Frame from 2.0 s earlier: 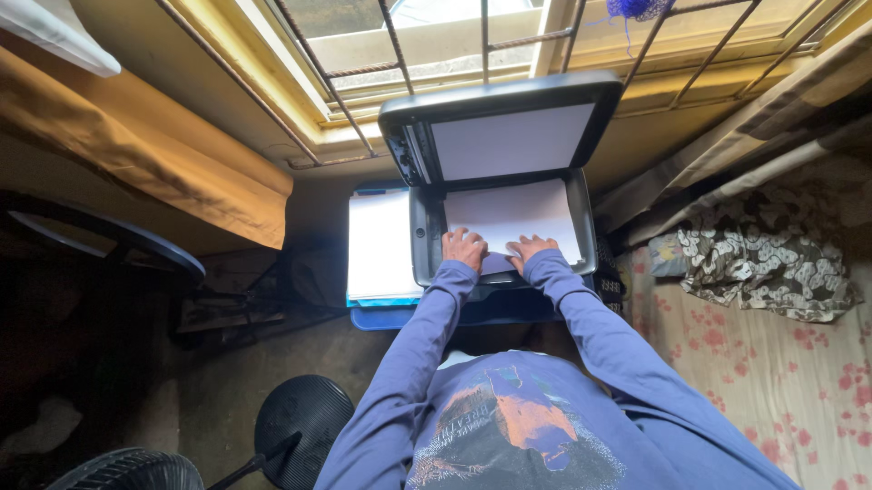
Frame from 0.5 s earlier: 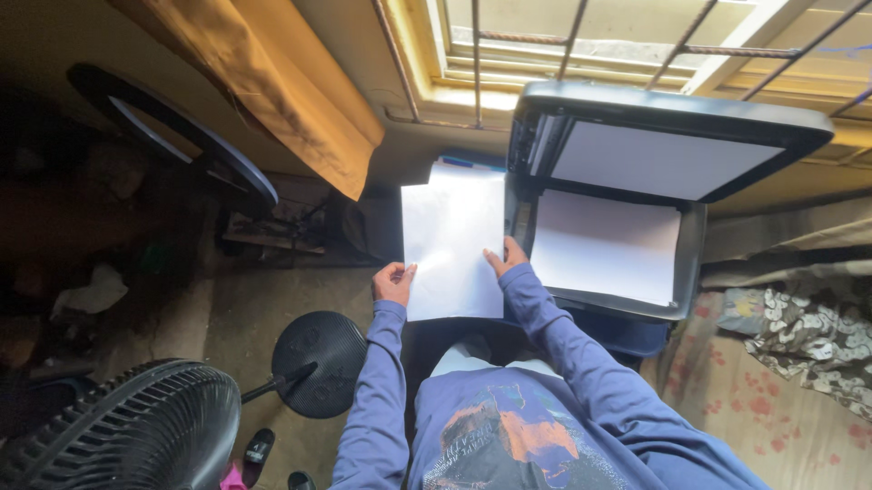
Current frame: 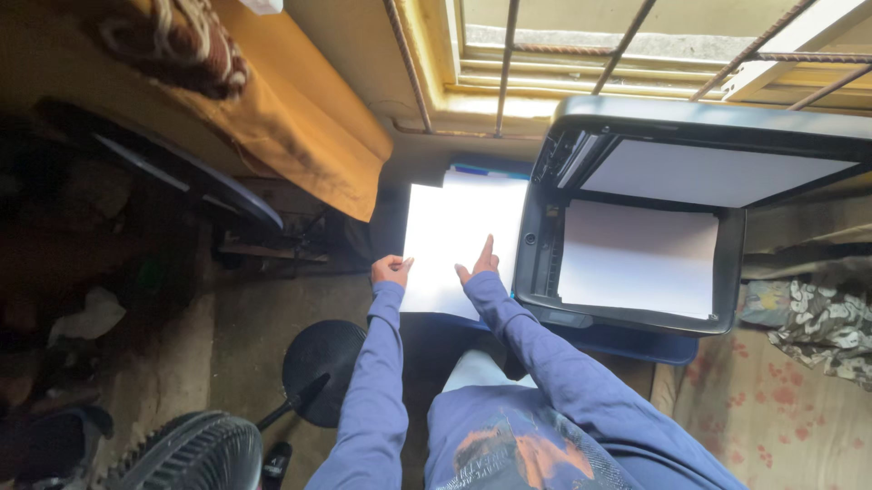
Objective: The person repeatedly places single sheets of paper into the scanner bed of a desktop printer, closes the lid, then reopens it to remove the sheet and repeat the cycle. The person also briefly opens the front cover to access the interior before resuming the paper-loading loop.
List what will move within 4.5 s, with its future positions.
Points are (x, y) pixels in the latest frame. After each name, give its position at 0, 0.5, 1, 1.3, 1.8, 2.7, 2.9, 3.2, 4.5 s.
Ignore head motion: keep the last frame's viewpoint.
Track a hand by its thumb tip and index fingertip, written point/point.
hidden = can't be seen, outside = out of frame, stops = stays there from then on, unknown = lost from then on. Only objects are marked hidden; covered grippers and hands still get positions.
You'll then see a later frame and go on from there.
white paper sheet: (461, 250) (470, 235) (475, 232) (474, 232) (473, 230) (486, 237) stops
white paper sheet: (638, 259) (638, 259) (638, 259) (638, 259) (638, 259) (638, 259) (638, 259) (638, 261) (651, 288)
left hand: (412, 259)/(402, 261) (435, 238)/(425, 241) (447, 244)/(427, 225) (465, 270)/(469, 238) (471, 269)/(468, 236) (604, 320)/(602, 262) (605, 316)/(603, 262) (605, 312)/(605, 269) (613, 299)/(542, 255)
right hand: (458, 268)/(496, 236) (464, 265)/(484, 234) (468, 273)/(476, 241) (469, 274)/(473, 249) (482, 277)/(481, 261) (628, 322)/(646, 286) (633, 322)/(649, 288) (641, 319)/(656, 287) (672, 313)/(674, 311)

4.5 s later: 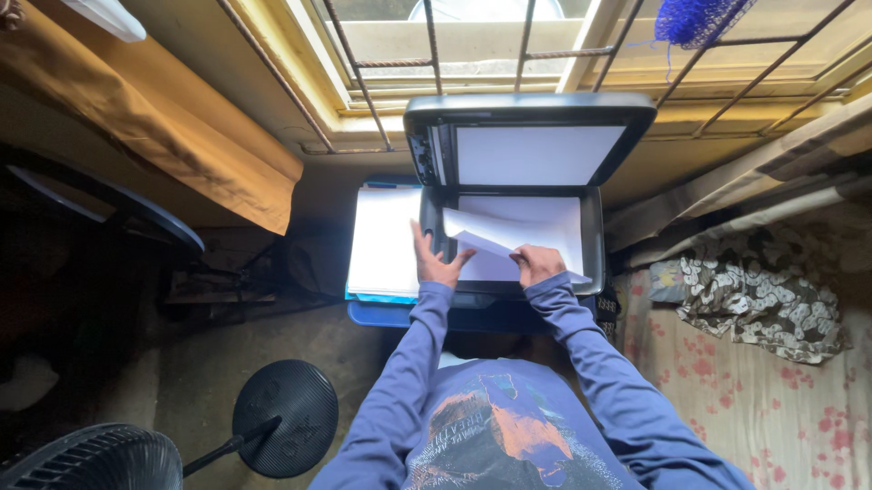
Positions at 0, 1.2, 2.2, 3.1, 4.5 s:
white paper sheet: (507, 245) (368, 265) (388, 236) (380, 212) (380, 212)
white paper sheet: (534, 218) (534, 218) (534, 218) (534, 218) (514, 233)
left hand: (473, 255)/(414, 227) (335, 269)/(325, 255) (364, 251)/(354, 220) (436, 237)/(418, 210) (492, 276)/(487, 254)
right hand: (513, 257)/(515, 255) (385, 265)/(397, 235) (387, 277)/(385, 252) (473, 271)/(475, 260) (536, 268)/(565, 236)

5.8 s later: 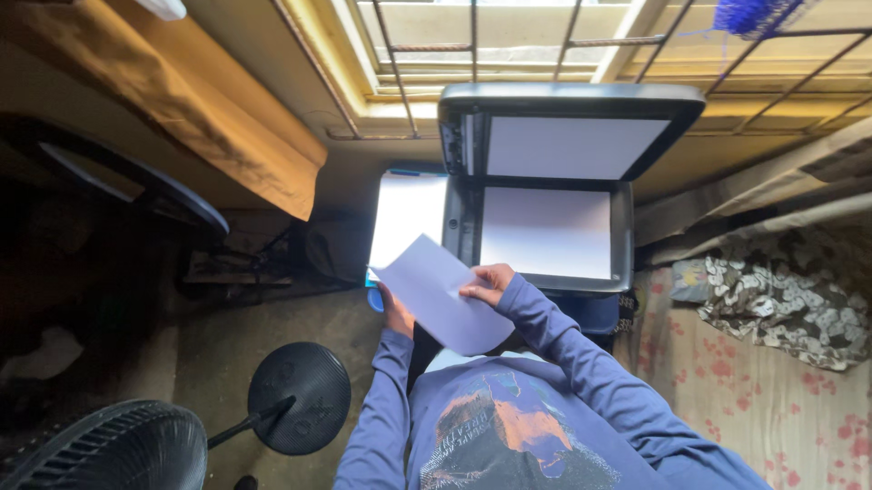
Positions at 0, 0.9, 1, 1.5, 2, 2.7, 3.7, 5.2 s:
white paper sheet: (443, 293) (390, 261) (394, 251) (404, 230) (409, 230) (400, 224) (409, 220) (409, 220)
left hand: (378, 282)/(399, 272) (350, 268)/(346, 251) (352, 255)/(352, 237) (367, 231)/(371, 216) (379, 231)/(374, 214) (402, 231)/(385, 212) (523, 269)/(502, 235) (509, 259)/(516, 254)
right hand: (463, 292)/(460, 285) (402, 259)/(426, 226) (402, 257)/(426, 224) (397, 258)/(407, 224) (408, 274)/(408, 248) (406, 277)/(405, 272) (568, 274)/(605, 243) (568, 288)/(583, 257)

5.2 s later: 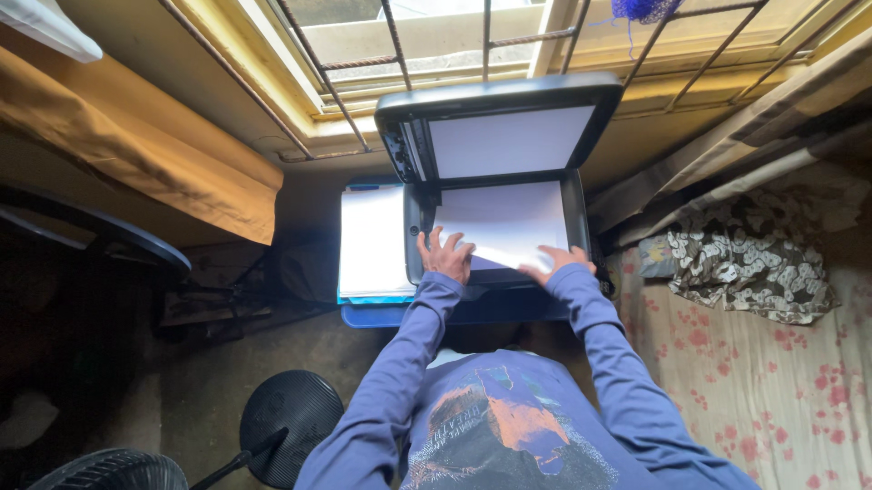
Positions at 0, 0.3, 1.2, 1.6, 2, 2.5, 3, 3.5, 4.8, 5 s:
white paper sheet: (499, 237) (436, 246) (357, 276) (371, 249) (373, 243) (372, 243) (362, 235) (370, 237) stops
left hand: (466, 257)/(471, 250) (421, 258)/(387, 242) (321, 308)/(315, 290) (324, 270)/(325, 252) (337, 264)/(334, 245) (345, 265)/(330, 246) (371, 244)/(348, 231) (469, 284)/(456, 253) stops
right hand: (529, 276)/(540, 244) (479, 279)/(472, 270) (382, 281)/(395, 249) (368, 268)/(387, 237) (353, 273)/(362, 240) (370, 287)/(369, 266) (388, 267)/(386, 258) (542, 258)/(558, 244) (531, 260)/(564, 224) (534, 259)/(569, 223)

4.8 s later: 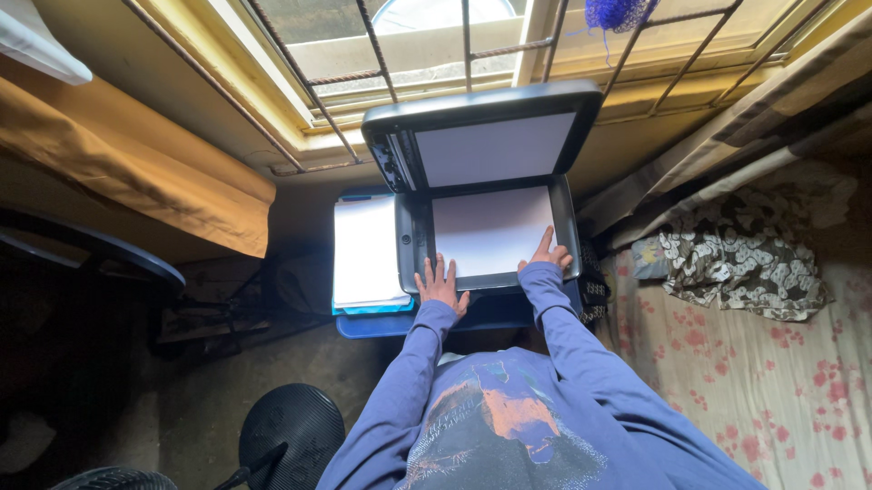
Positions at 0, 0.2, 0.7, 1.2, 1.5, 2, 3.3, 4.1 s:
white paper sheet: (495, 231) (495, 231) (494, 230) (486, 236) (393, 282) (356, 311) (353, 248) (343, 226)
left hand: (466, 294)/(451, 259) (466, 295)/(452, 260) (465, 285)/(458, 255) (441, 275)/(439, 255) (360, 286)/(363, 279) (336, 333)/(319, 318) (351, 277)/(328, 254) (370, 244)/(360, 229)
right hand: (523, 264)/(555, 227) (527, 262)/(560, 225) (505, 265)/(538, 225) (489, 284)/(476, 252) (414, 293)/(411, 290) (380, 294)/(394, 276) (365, 299)/(363, 272) (376, 272)/(380, 261)

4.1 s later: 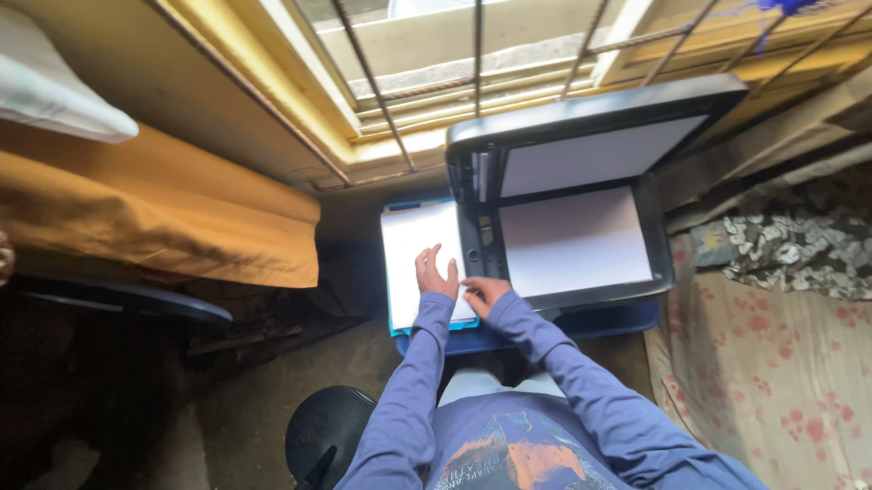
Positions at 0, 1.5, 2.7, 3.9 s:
white paper sheet: (574, 242) (590, 245) (422, 290) (427, 260)
left hand: (451, 263)/(439, 246) (565, 314)/(574, 282) (395, 337)/(384, 318) (417, 293)/(384, 270)
right hand: (467, 297)/(466, 283) (647, 297)/(627, 250) (442, 289)/(457, 256) (430, 310)/(428, 281)

